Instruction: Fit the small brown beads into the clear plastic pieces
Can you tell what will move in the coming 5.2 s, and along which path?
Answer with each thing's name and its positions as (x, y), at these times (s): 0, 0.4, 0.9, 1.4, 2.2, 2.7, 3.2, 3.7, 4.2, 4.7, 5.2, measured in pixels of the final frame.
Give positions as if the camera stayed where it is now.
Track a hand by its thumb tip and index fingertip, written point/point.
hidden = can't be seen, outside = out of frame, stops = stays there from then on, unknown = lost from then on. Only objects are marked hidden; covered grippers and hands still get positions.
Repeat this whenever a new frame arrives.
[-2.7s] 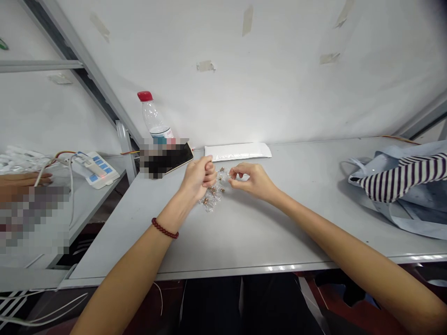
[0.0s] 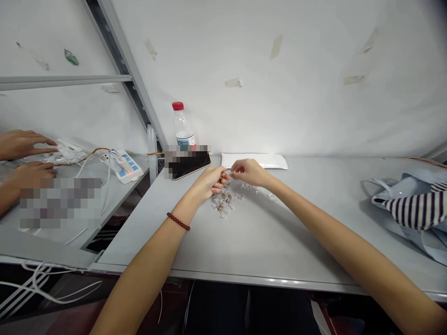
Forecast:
bunch of small brown beads: hidden hidden (212, 165) (218, 171) (218, 172) (219, 172) (215, 170) (211, 169) (213, 170) (208, 166) (202, 162)
left hand: (230, 170)/(227, 176) (231, 163)/(228, 171) (216, 158)/(214, 162) (224, 165)/(224, 170) (231, 165)/(227, 178) (224, 165)/(225, 168) (233, 162)/(229, 176) (219, 161)/(216, 166) (220, 165)/(216, 165) (236, 165)/(228, 177) (207, 156)/(206, 158)
right hand: (232, 175)/(232, 175) (227, 162)/(231, 167) (240, 177)/(243, 179) (237, 177)/(228, 176) (234, 166)/(229, 170) (242, 176)/(243, 175) (232, 173)/(229, 174) (246, 174)/(243, 174) (232, 202)/(228, 205) (233, 174)/(234, 171) (234, 187)/(235, 185)

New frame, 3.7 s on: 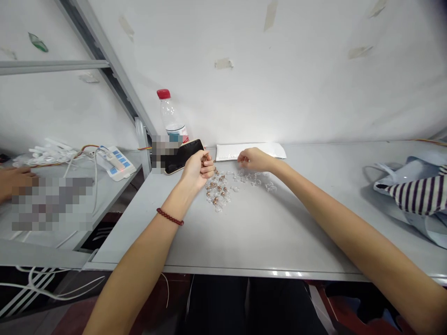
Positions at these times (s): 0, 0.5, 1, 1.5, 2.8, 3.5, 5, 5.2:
bunch of small brown beads: (203, 162) (206, 163) (200, 159) (194, 155) (204, 163) hidden (213, 170) hidden
left hand: (212, 153)/(208, 159) (213, 157)/(209, 158) (230, 156)/(221, 169) (199, 149)/(197, 151) (212, 157)/(208, 158) (224, 159)/(217, 168) (223, 153)/(215, 167) (225, 148)/(214, 164)
right hand: (243, 165)/(239, 166) (228, 195)/(224, 198) (226, 166)/(227, 163) (229, 179)/(231, 177) (232, 180)/(231, 178) (230, 174)/(230, 174) (221, 166)/(224, 169) (220, 162)/(218, 166)

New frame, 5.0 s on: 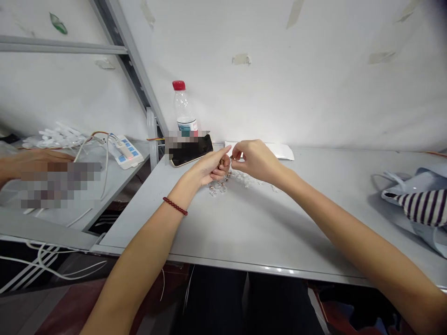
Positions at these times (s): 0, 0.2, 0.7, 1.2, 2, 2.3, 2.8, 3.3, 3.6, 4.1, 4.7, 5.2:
bunch of small brown beads: (222, 165) hidden hidden hidden (241, 200) stops
left hand: (234, 148)/(224, 162) (236, 144)/(225, 159) (223, 144)/(218, 151) (258, 201)/(249, 204) (203, 167)/(202, 169) (261, 168)/(255, 170) (220, 169)/(219, 172) (222, 180)/(223, 181) (239, 164)/(235, 164) (225, 149)/(225, 153) (213, 157)/(213, 159) (211, 154)/(212, 161)
right hand: (231, 161)/(233, 164) (230, 157)/(228, 161) (242, 147)/(240, 155) (241, 160)/(240, 164) (247, 158)/(244, 162) (255, 161)/(251, 173) (253, 181)/(250, 183) (253, 178)/(249, 177) (237, 158)/(235, 165) (225, 150)/(229, 163) (224, 159)/(221, 159) (219, 158)/(214, 157)

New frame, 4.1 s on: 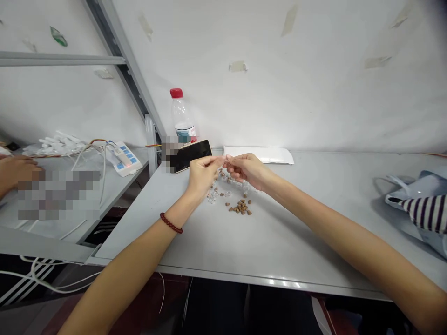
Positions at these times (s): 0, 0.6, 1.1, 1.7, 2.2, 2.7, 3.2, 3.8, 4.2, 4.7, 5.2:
left hand: (224, 156)/(224, 160) (212, 164)/(212, 165) (210, 161)/(211, 168) (207, 154)/(198, 162) (215, 162)/(212, 169) (224, 162)/(216, 174) (205, 159)/(207, 161) (214, 154)/(215, 165) (214, 156)/(211, 167) (211, 159)/(211, 164) (216, 168)/(217, 172)
right hand: (224, 157)/(228, 170) (224, 165)/(220, 165) (218, 165)/(213, 164) (226, 159)/(225, 157) (233, 177)/(228, 178) (226, 167)/(222, 169) (226, 179)/(218, 178) (217, 160)/(214, 162) (213, 163)/(215, 165) (229, 184)/(222, 181) (227, 174)/(222, 174)

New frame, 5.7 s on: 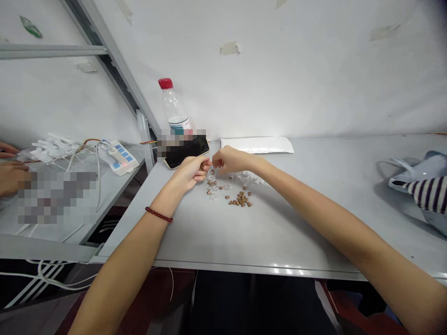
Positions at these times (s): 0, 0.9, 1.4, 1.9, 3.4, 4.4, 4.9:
bunch of small brown beads: (203, 167) (196, 159) (200, 164) hidden (201, 161) (192, 155) (199, 165)
left hand: (211, 159)/(210, 163) (202, 156)/(201, 157) (206, 156)/(206, 162) (209, 149)/(204, 161) (207, 145)/(208, 159) (193, 145)/(196, 154) (208, 156)/(205, 163)
right hand: (223, 171)/(219, 171) (221, 169)/(217, 167) (214, 160)/(212, 158) (210, 155)/(209, 153) (212, 152)/(206, 153) (225, 172)/(217, 169) (237, 175)/(232, 177)

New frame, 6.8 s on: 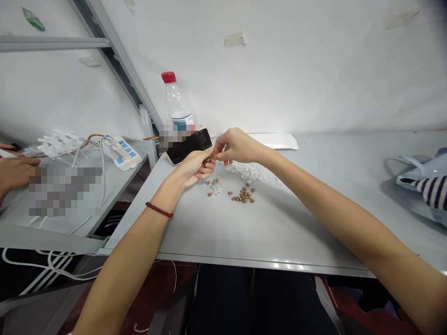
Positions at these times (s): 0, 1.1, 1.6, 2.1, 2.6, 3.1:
bunch of small brown beads: (206, 163) (197, 156) (205, 161) (191, 150) (194, 154) (201, 157)
left hand: (217, 146)/(210, 161) (205, 149)/(202, 154) (215, 143)/(210, 158) (194, 141)/(194, 145) (203, 148)/(199, 151) (211, 144)/(205, 156)
right hand: (220, 158)/(219, 160) (222, 179)/(222, 180) (211, 156)/(213, 156) (217, 166)/(216, 167) (216, 174)/(212, 176) (209, 151)/(210, 151)

